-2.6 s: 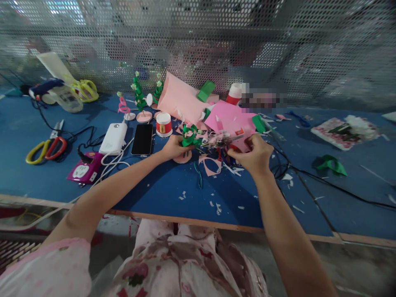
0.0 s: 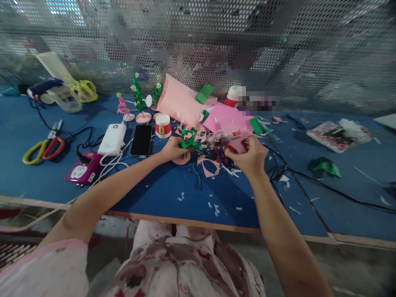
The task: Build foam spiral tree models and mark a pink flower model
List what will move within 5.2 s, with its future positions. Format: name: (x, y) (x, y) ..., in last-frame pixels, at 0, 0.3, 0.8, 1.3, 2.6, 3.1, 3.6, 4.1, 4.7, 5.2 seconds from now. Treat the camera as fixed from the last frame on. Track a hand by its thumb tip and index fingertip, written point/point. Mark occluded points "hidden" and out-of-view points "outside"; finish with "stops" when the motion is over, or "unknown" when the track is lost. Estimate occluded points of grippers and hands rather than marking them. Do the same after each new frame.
green foam spiral tree with pink base and star: (187, 142) (187, 142) (187, 142) (187, 142) (200, 120) (209, 117) stops
pink hot glue gun: (233, 141) (233, 142) (234, 142) (318, 141) (310, 165) stops
left hand: (194, 149)/(188, 152) (193, 149)/(188, 151) (194, 150)/(191, 150) (194, 151)/(187, 153) (206, 139)/(208, 124) (194, 135)/(196, 106) (216, 136)/(193, 101) (209, 129)/(190, 107) (204, 129)/(191, 112) (203, 130)/(199, 115)
right hand: (228, 147)/(241, 146) (228, 147)/(240, 146) (229, 148)/(241, 145) (306, 140)/(308, 143) (191, 147)/(198, 134) (197, 143)/(208, 131) (193, 145)/(206, 136) (195, 143)/(211, 138) (196, 143)/(207, 135) (199, 145)/(204, 135)

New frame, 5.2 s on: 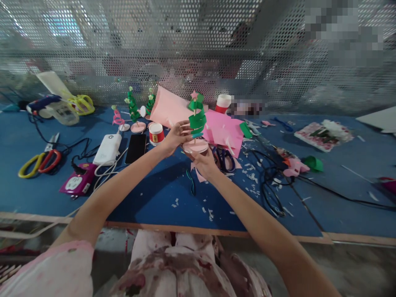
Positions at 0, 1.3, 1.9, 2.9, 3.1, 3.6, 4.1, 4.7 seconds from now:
green foam spiral tree with pink base and star: (197, 126) (194, 130) (194, 131) (191, 132) (191, 131) (191, 132) (192, 133) (203, 124)
left hand: (193, 137)/(190, 123) (194, 139)/(200, 133) (194, 144)/(201, 139) (193, 143)/(198, 118) (192, 142)/(197, 119) (194, 144)/(199, 129) (183, 144)/(194, 123) (173, 119)/(174, 116)
right hand: (190, 152)/(195, 142) (205, 149)/(186, 149) (209, 146)/(186, 151) (208, 145)/(185, 153) (207, 145)/(184, 154) (208, 146)/(186, 156) (204, 146)/(189, 155) (203, 146)/(193, 141)

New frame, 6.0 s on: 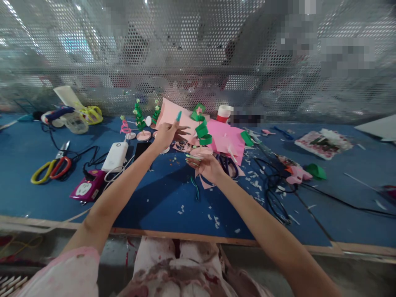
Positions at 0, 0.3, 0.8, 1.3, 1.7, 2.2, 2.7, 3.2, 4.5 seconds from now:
green foam spiral tree with pink base and star: (202, 134) (194, 139) (193, 137) (199, 137) (200, 136) (206, 138) (203, 136) (203, 136) (198, 136)
left hand: (184, 123)/(188, 126) (196, 144)/(194, 123) (191, 135)/(188, 117) (204, 149)/(197, 133) (203, 149)/(198, 134) (207, 151)/(199, 134) (206, 151)/(198, 134) (205, 151)/(200, 136) (202, 151)/(201, 139)
right hand: (201, 156)/(197, 155) (195, 160)/(190, 159) (194, 159)/(190, 159) (194, 158)/(193, 153) (195, 157)/(192, 152) (195, 159)/(198, 148) (199, 159)/(199, 155) (205, 157)/(197, 155) (201, 157)/(193, 155)

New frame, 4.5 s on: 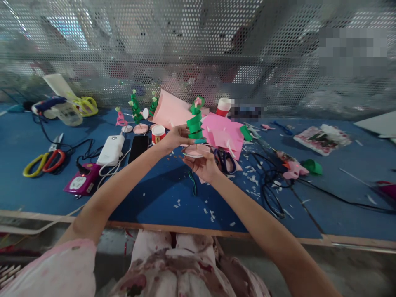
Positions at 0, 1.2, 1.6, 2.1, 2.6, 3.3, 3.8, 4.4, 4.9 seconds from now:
green foam spiral tree with pink base and star: (196, 130) (197, 127) (196, 127) (152, 96) (140, 97) (166, 108) (174, 108) (175, 109) (178, 113)
light pink foam sheet: (173, 110) (173, 110) (173, 110) (173, 110) (173, 101) (184, 97) (158, 102) stops
left hand: (199, 145)/(199, 132) (193, 151)/(201, 133) (191, 156)/(199, 141) (160, 124)/(160, 107) (153, 120)/(148, 114) (164, 134)/(176, 119) (169, 138)/(181, 121) (169, 140)/(184, 119) (170, 143)/(182, 130)
right hand: (199, 151)/(190, 149) (205, 145)/(192, 146) (203, 148)/(192, 148) (179, 133)/(180, 146) (185, 111)/(173, 119) (182, 108)/(178, 100) (169, 121)/(169, 115) (174, 118)/(169, 112) (171, 113)/(171, 110)

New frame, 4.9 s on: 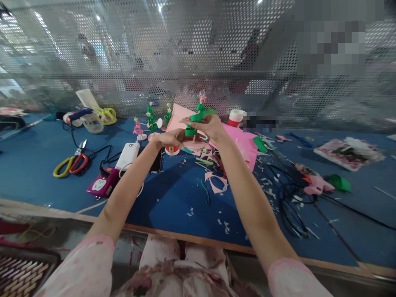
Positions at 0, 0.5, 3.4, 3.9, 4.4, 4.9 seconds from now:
green foam spiral tree with pink base and star: (194, 124) (194, 124) (164, 105) (173, 113) (180, 117) (184, 117)
light pink foam sheet: (180, 118) (180, 118) (184, 123) (212, 110) (198, 114) (203, 113)
left hand: (186, 152)/(197, 140) (185, 151)/(198, 138) (169, 131)/(172, 115) (178, 136)/(179, 125) (183, 137)/(184, 129) (181, 133)/(182, 123)
right hand: (187, 124)/(187, 121) (189, 123)/(190, 118) (190, 122)/(183, 140) (199, 121)/(195, 121) (181, 139)/(184, 131) (184, 130)/(187, 129)

